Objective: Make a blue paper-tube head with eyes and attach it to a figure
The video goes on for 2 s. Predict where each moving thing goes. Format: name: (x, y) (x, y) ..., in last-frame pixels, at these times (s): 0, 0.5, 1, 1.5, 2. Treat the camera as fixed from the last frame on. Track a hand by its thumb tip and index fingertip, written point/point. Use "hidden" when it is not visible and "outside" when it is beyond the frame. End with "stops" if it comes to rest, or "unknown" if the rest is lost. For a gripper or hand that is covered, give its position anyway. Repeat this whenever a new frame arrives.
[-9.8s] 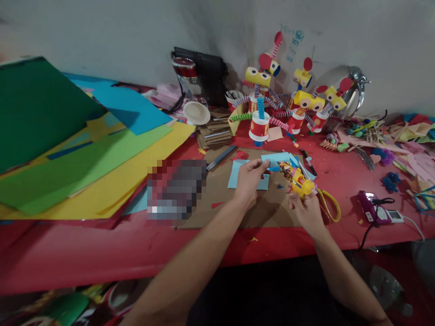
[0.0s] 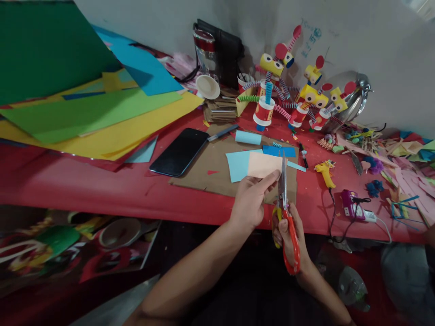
red and yellow scissors: (284, 206) (287, 201) (284, 196) stops
peach paper piece: (265, 166) (264, 164) (260, 158) (260, 154) (263, 152)
left hand: (285, 173)/(275, 175) (280, 173)/(273, 177) (277, 169)/(272, 165) (273, 164)/(270, 162) (269, 162)/(266, 162)
right hand: (279, 221)/(276, 205) (286, 208)/(277, 206) (284, 199)/(274, 200) stops

